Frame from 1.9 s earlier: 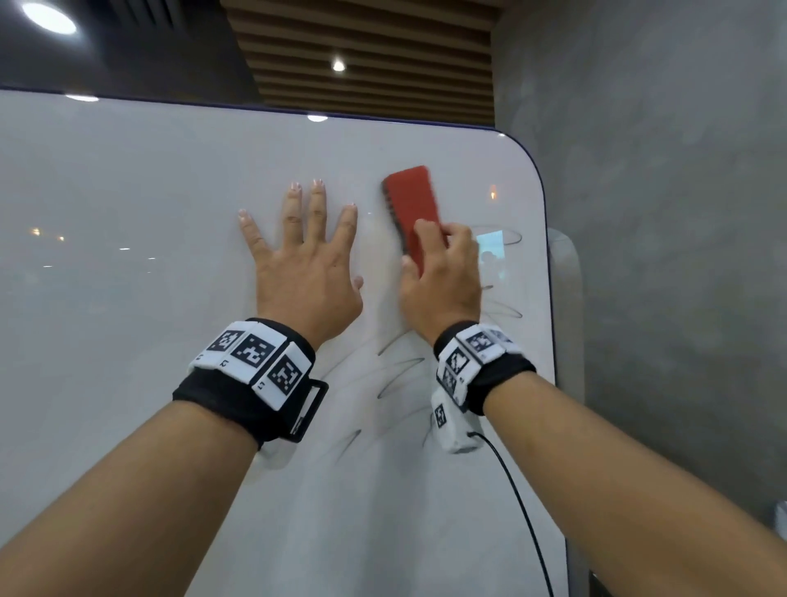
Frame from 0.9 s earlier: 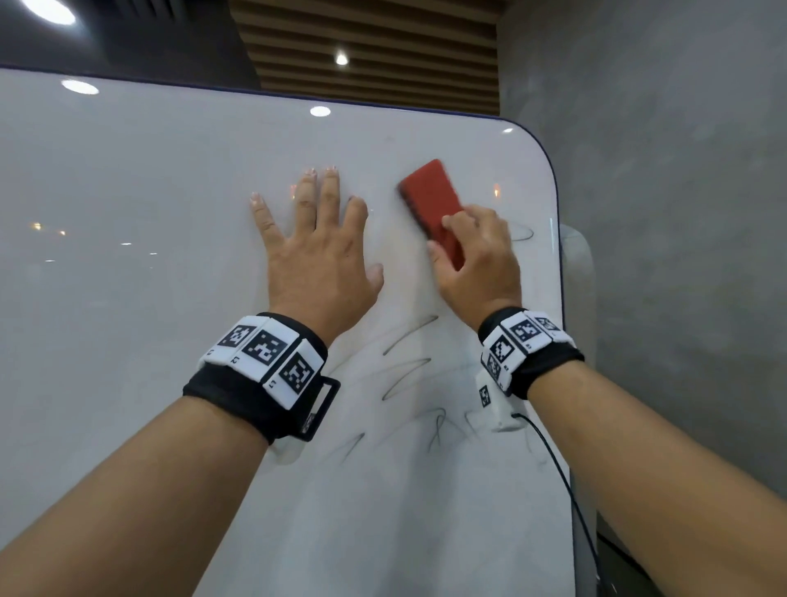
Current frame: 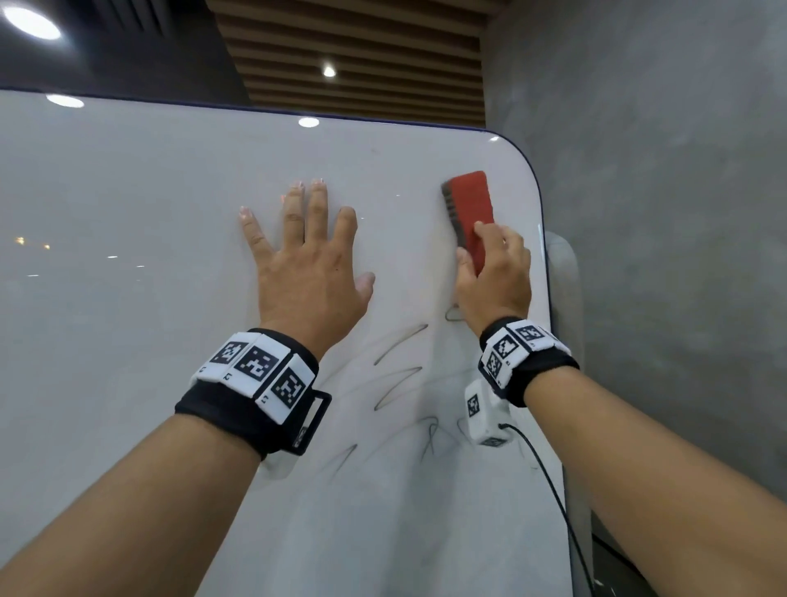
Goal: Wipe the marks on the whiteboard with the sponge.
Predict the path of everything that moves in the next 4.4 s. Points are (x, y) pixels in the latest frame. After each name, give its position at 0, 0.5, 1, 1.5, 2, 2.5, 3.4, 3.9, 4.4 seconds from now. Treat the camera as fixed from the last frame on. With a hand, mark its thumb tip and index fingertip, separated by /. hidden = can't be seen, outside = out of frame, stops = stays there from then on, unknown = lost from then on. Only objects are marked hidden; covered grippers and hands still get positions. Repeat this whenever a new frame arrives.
red sponge eraser: (472, 223) (468, 225) (445, 230) (461, 228) (484, 232) (472, 233) (324, 310) (289, 326) (290, 359)
left hand: (370, 270)/(343, 209) (372, 269)/(344, 211) (375, 268)/(345, 210) (373, 267)/(344, 210) (374, 269)/(345, 211) (389, 290)/(344, 203) (316, 390)/(242, 256) (286, 371)/(285, 300) (284, 384)/(260, 334)
right hand: (460, 253)/(472, 228) (457, 257)/(469, 231) (448, 267)/(454, 237) (466, 269)/(471, 236) (481, 269)/(490, 239) (461, 263)/(475, 237) (345, 353)/(337, 317) (302, 363)/(296, 328) (307, 412)/(342, 299)

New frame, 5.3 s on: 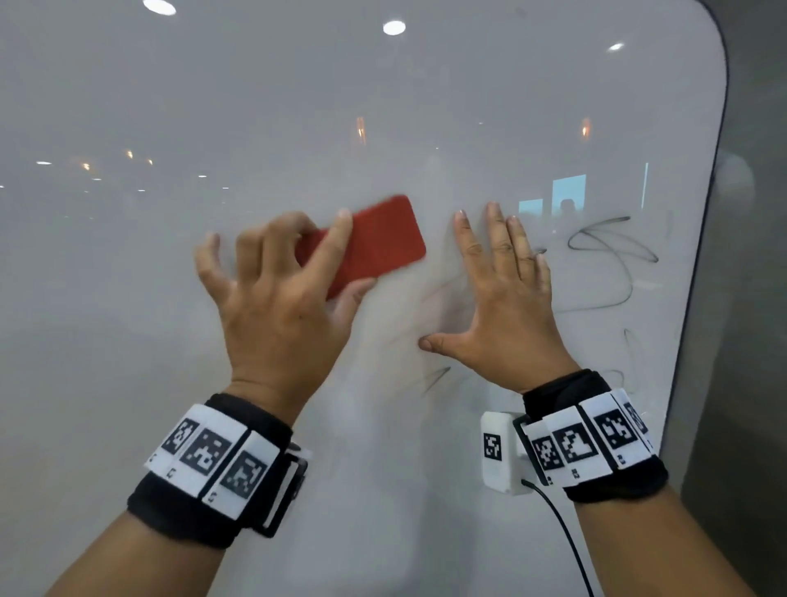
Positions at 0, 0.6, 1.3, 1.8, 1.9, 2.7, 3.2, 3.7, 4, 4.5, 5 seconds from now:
red sponge eraser: (363, 246) (398, 310) (388, 304) (391, 300) (394, 307) (387, 331) (400, 377) (387, 325) (393, 347) (377, 335) (401, 319)
left hand: (363, 277)/(335, 223) (391, 335)/(379, 281) (385, 327)/(371, 271) (386, 326)/(374, 269) (390, 339)/(379, 283) (375, 350)/(367, 294) (389, 384)/(388, 340) (380, 348)/(373, 296) (375, 370)/(381, 316) (377, 376)/(296, 263) (372, 376)/(296, 271)
right hand: (414, 341)/(463, 211) (434, 360)/(489, 231) (447, 358)/(485, 235) (450, 355)/(484, 234) (450, 355)/(484, 234) (451, 354)/(485, 235) (452, 354)/(485, 236) (452, 353)/(486, 235) (459, 340)/(479, 239) (393, 384)/(418, 330) (393, 370)/(439, 331)

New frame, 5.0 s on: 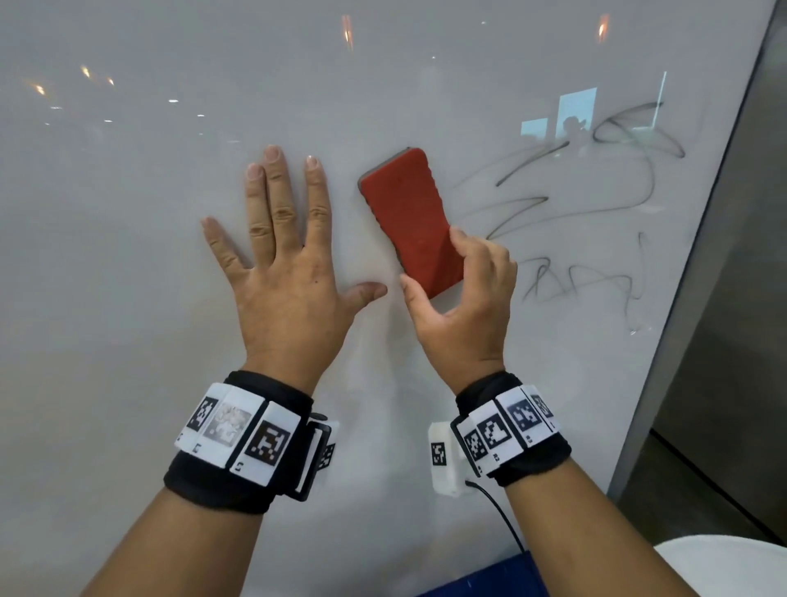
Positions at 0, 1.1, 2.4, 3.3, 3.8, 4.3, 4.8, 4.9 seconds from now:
red sponge eraser: (413, 223) (413, 272) (486, 224) (486, 231) (511, 201) (504, 196) (512, 230) (512, 235)
left hand: (385, 282)/(301, 167) (369, 279)/(316, 174) (427, 296)/(393, 161) (437, 285)/(423, 143) (435, 287)/(423, 143) (439, 258)/(445, 122) (443, 254)/(443, 126) (457, 252)/(451, 126)
right hand: (406, 276)/(452, 235) (421, 320)/(452, 277) (454, 264)/(504, 203) (465, 271)/(508, 206) (479, 242)/(529, 179) (473, 240)/(519, 176) (484, 266)/(528, 212) (485, 271)/(529, 217)

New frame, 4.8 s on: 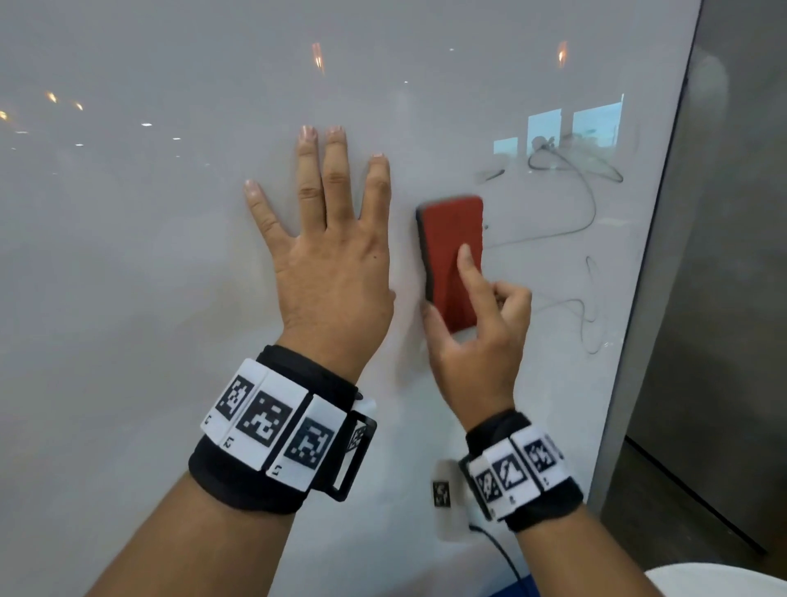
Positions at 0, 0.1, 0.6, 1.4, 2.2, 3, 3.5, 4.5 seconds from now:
red sponge eraser: (451, 262) (453, 267) (468, 226) (440, 245) (457, 300) (494, 267) (477, 233) (481, 309)
left hand: (384, 288)/(369, 160) (398, 285)/(377, 159) (401, 288)/(378, 148) (403, 281)/(388, 147) (400, 282)/(393, 162) (402, 296)/(427, 178) (401, 292)/(422, 179) (426, 294)/(467, 197)
right hand: (425, 300)/(467, 244) (427, 305)/(469, 248) (439, 265)/(484, 211) (418, 287)/(455, 233) (446, 341)/(470, 295) (466, 307)/(502, 263) (463, 282)/(490, 228) (466, 346)/(499, 303)

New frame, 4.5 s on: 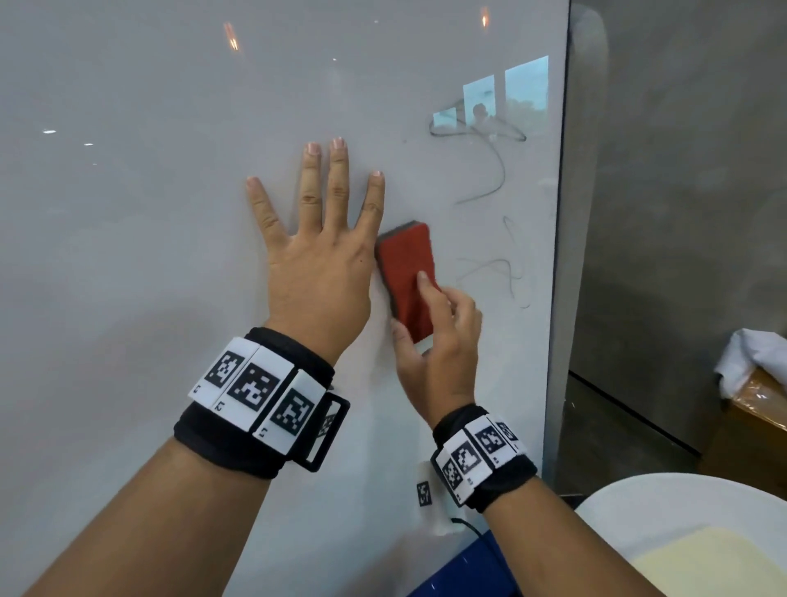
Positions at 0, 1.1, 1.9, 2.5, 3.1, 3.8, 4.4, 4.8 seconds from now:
red sponge eraser: (408, 281) (443, 268) (452, 283) (474, 281) (499, 282) (508, 294) (497, 279) (492, 294)
left hand: (350, 274)/(370, 170) (357, 270)/(390, 175) (412, 290)/(437, 196) (429, 285)/(456, 195) (424, 280)/(458, 199) (432, 271)/(461, 201) (455, 277)/(482, 207) (451, 283)/(482, 212)
right hand: (400, 319)/(424, 273) (427, 305)/(457, 261) (438, 317)/(467, 279) (454, 311)/(487, 278) (470, 305)/(505, 277) (480, 314)/(516, 288) (475, 306)/(506, 277) (473, 321)/(504, 293)

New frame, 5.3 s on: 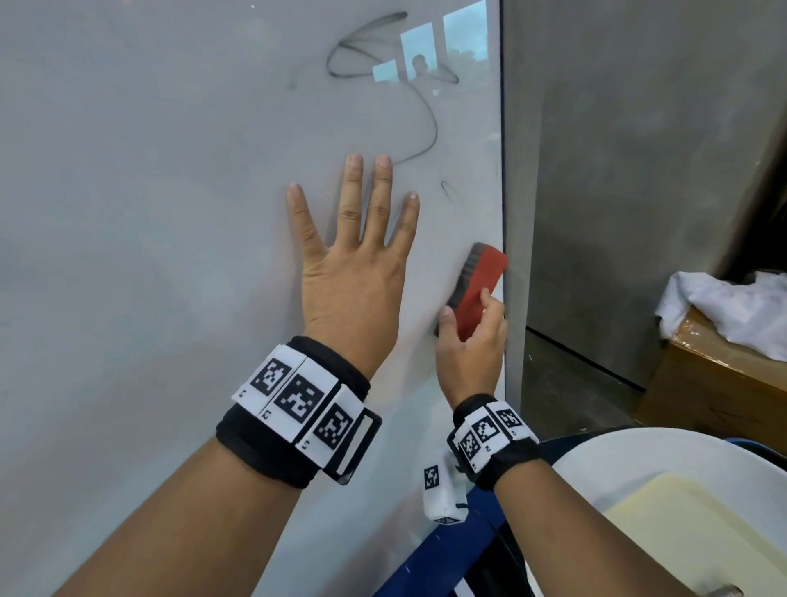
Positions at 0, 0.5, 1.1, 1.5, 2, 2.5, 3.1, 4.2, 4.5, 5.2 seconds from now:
red sponge eraser: (473, 291) (473, 244) (424, 226) (404, 232) (358, 228) (333, 149) (348, 171) (360, 162) (368, 159) (356, 72)
left hand: (380, 275)/(413, 182) (383, 275)/(408, 173) (370, 279)/(346, 139) (373, 270)/(362, 139) (317, 245)/(331, 193) (325, 210)/(287, 139) (335, 209)/(334, 124) (341, 196)/(345, 114) (350, 190)/(358, 98) (341, 136)/(331, 22)
right hand: (448, 307)/(481, 287) (445, 263)/(482, 239) (393, 261)/(431, 219) (378, 269)/(415, 224) (400, 296)/(433, 226) (363, 236)/(416, 175) (369, 241)/(419, 175) (368, 240)/(423, 175) (369, 241)/(423, 175) (377, 230)/(426, 170)

